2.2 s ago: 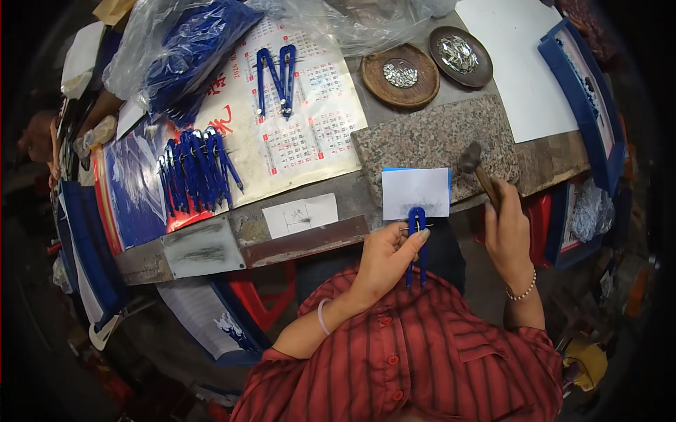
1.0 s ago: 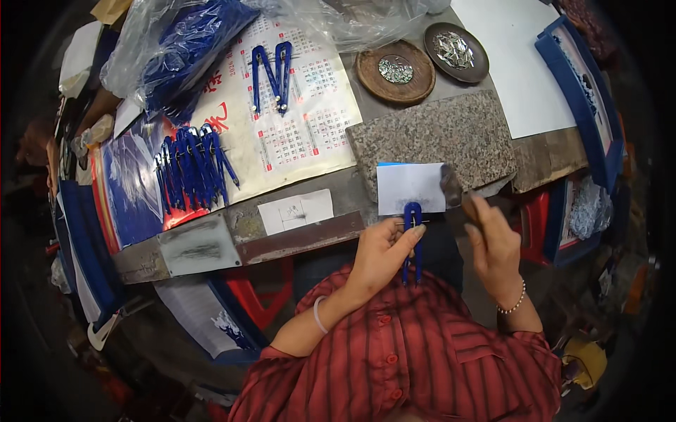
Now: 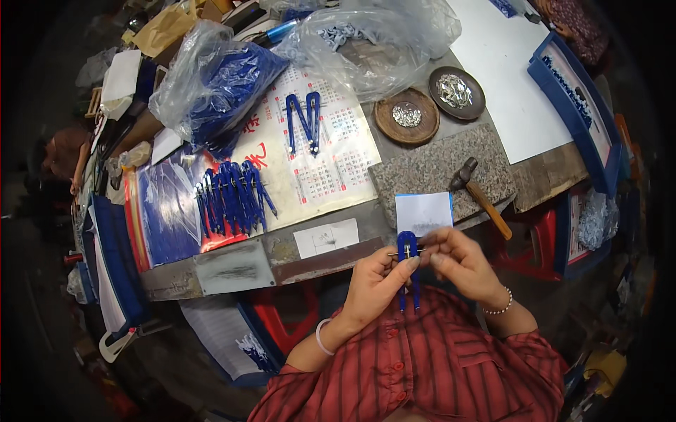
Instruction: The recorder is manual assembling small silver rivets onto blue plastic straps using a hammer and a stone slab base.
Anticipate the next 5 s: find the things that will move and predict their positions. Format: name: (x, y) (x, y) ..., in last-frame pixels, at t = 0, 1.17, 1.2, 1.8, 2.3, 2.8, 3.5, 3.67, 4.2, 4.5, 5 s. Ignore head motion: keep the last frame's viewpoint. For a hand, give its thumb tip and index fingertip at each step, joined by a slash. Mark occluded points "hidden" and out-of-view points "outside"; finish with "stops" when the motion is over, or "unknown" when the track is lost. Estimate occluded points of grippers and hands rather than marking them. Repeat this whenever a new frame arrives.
blue U-shaped plastic piece: (408, 268) (405, 247) (404, 247) (373, 249) (350, 249) (337, 248) (224, 215) (197, 205) (199, 206) hidden hidden
blue U-shaped plastic piece: (297, 122) (297, 122) (297, 122) (297, 122) (297, 122) (297, 122) (297, 122) (297, 122) (297, 122) (297, 122) (278, 141)
left hand: (414, 260)/(415, 262) (399, 258)/(402, 255) (398, 258)/(401, 255) (375, 258)/(379, 257) (355, 258)/(359, 258) (343, 258)/(344, 251) (236, 221)/(237, 213) (214, 206)/(217, 204) (250, 159)/(242, 159) (293, 120)/(277, 108) (273, 143)/(268, 131)
right hand: (433, 261)/(423, 244) (413, 274)/(413, 269) (412, 274)/(412, 269) (387, 276)/(389, 271) (366, 274)/(368, 269) (351, 269)/(355, 263) (357, 281)/(355, 270) (353, 285)/(350, 275) (357, 290)/(355, 280) (384, 285)/(381, 274) (430, 243)/(432, 230)

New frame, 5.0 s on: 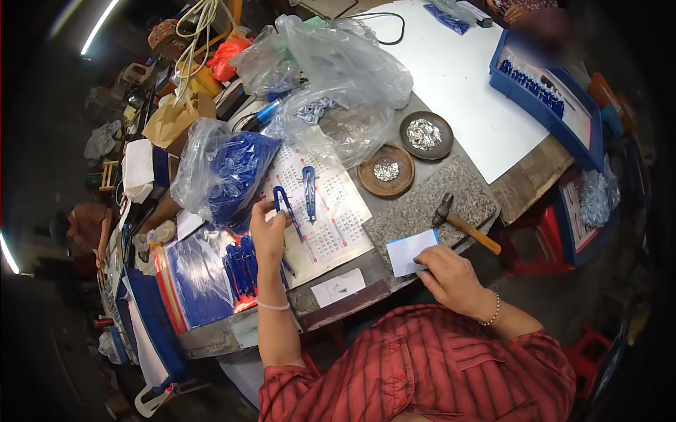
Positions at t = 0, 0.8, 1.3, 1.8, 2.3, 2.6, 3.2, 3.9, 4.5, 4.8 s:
blue U-shaped plastic piece: (285, 212) (423, 290) (430, 288) stops
left hand: (282, 214)/(276, 204) (420, 294)/(419, 287) (429, 293)/(429, 287) (430, 292)/(431, 284) (428, 286)/(433, 292) (429, 286)/(432, 292) (431, 284)/(433, 290) stops
right hand: (423, 275)/(422, 264) (430, 300)/(427, 289) (437, 297)/(438, 291) (438, 295)/(438, 290) (437, 296)/(437, 292) (435, 297)/(436, 292) (435, 296)/(437, 293) (436, 295)/(437, 294) (435, 206)/(434, 198) (400, 160)/(396, 153)

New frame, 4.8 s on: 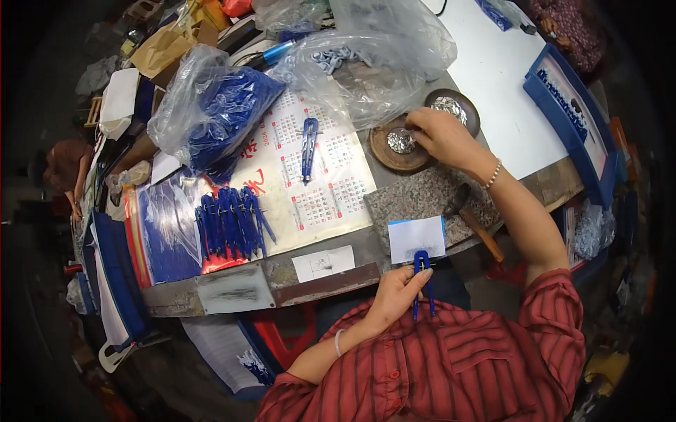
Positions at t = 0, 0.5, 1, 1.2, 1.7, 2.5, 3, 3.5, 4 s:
right hand: (417, 134)/(414, 126) (409, 128)/(404, 120) (448, 211)/(453, 199) (451, 237)/(449, 228) (455, 242)/(450, 244) (426, 260)/(429, 252) (428, 259)/(429, 249) (429, 260)/(431, 250) (482, 247)/(484, 223)

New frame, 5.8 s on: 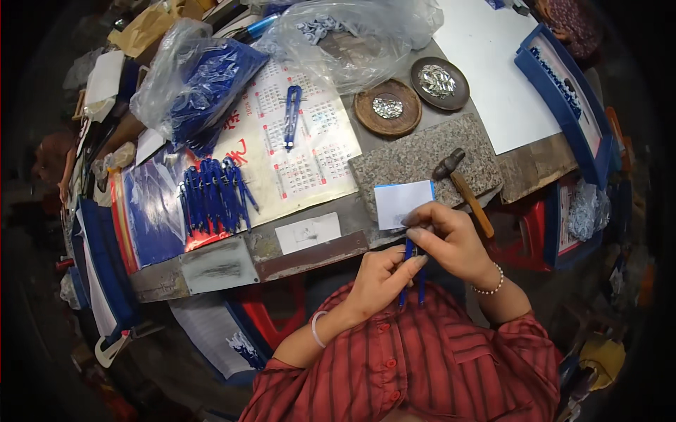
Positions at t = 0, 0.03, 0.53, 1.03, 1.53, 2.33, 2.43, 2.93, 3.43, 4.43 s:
blue U-shaped plastic piece: (413, 266) (410, 266) (368, 252) (367, 240) (362, 230) (326, 228) (319, 228) (306, 227) (273, 220) hidden
left hand: (421, 258)/(415, 269) (418, 259)/(413, 269) (367, 262)/(371, 254) (364, 263)/(364, 249) (362, 251)/(362, 242) (326, 246)/(330, 241) (318, 246)/(323, 241) (304, 246)/(309, 240) (271, 234)/(275, 231) (299, 118)/(278, 109)
right hand: (420, 237)/(413, 220) (415, 236)/(407, 221) (382, 279)/(384, 275) (380, 264)/(380, 261) (380, 251)/(380, 246) (350, 245)/(346, 244) (348, 244)/(342, 242) (340, 257)/(335, 248) (337, 266)/(334, 254) (369, 285)/(367, 272)

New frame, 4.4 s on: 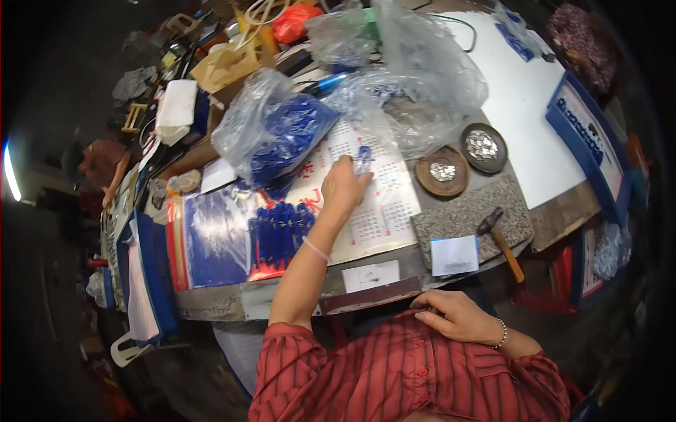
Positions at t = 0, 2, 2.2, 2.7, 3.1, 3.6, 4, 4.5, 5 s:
blue U-shaped plastic piece: (362, 167) (456, 295) stops
left hand: (366, 175)/(347, 164) (456, 298)/(458, 297) (455, 300)/(458, 297) (458, 299)/(458, 297) (462, 291)/(465, 293) (461, 291)/(462, 297) (460, 292)/(459, 301) (463, 290)/(459, 300) (464, 288)/(459, 301)
right hand: (421, 319)/(419, 308) (461, 308)/(464, 309) (460, 309)/(463, 310) (461, 309)/(465, 311) (461, 308)/(466, 309) (460, 309)/(467, 311) (482, 289)/(485, 285) (452, 165)/(453, 160) (453, 163)/(457, 157)

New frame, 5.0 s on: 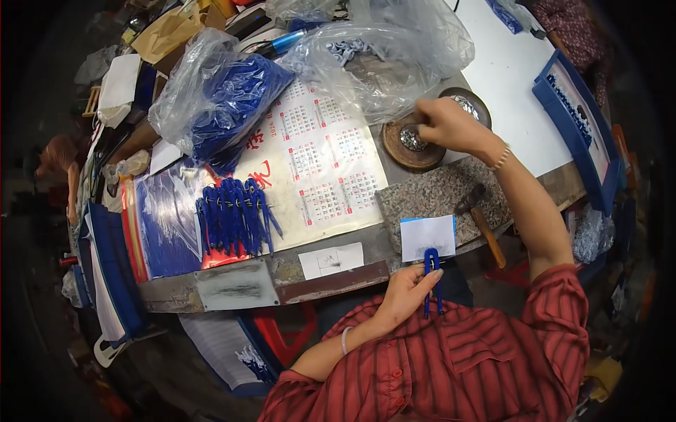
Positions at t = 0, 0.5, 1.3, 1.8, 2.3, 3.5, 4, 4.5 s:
hammer with wooden handle: (482, 224) (482, 224) (482, 224) (482, 224) (482, 224) (530, 328) (451, 265) (478, 226)
right hand: (426, 129)/(431, 121) (458, 240)/(460, 235) (435, 257)/(437, 249) (439, 254)/(439, 247) (439, 255)/(439, 248) (477, 310)/(474, 282) (463, 297)/(463, 272) (489, 249)/(493, 226)

